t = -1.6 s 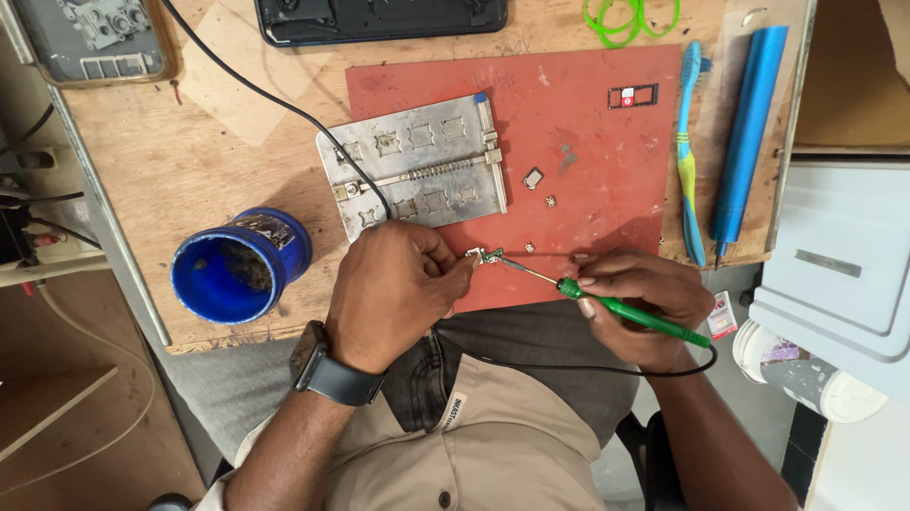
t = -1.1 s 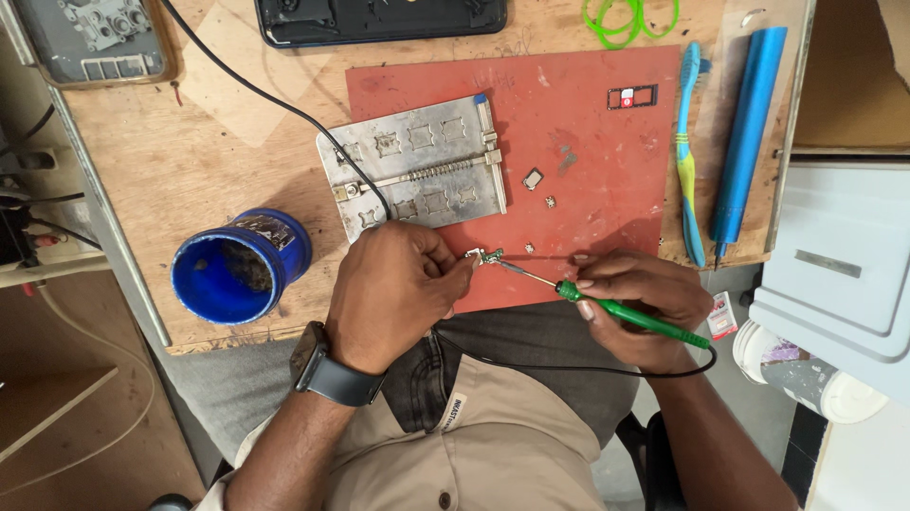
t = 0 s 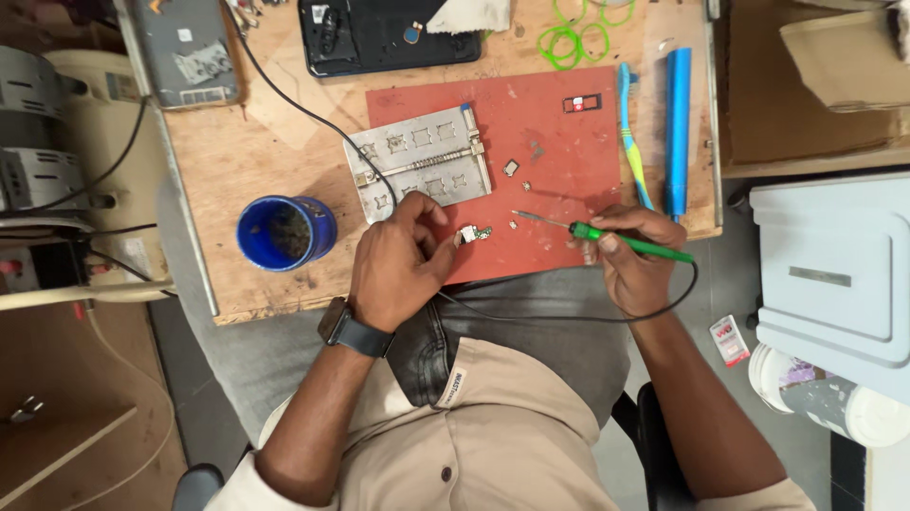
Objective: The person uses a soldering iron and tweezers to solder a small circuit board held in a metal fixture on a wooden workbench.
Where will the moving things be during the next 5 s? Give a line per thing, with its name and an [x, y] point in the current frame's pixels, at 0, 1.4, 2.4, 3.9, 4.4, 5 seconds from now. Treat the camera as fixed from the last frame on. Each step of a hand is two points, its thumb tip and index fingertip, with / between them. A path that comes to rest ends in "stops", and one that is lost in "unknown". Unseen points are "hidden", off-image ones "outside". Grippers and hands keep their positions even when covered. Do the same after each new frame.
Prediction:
green soldering iron: [604, 237] [619, 193] [623, 199] [571, 292] stops
left hand: [453, 240]/[435, 223] [467, 255]/[443, 238] [465, 272]/[453, 235] [465, 256]/[443, 268] stops
right hand: [604, 236]/[596, 226] [601, 182]/[611, 174] [606, 181]/[615, 178] [546, 276]/[561, 284] stops

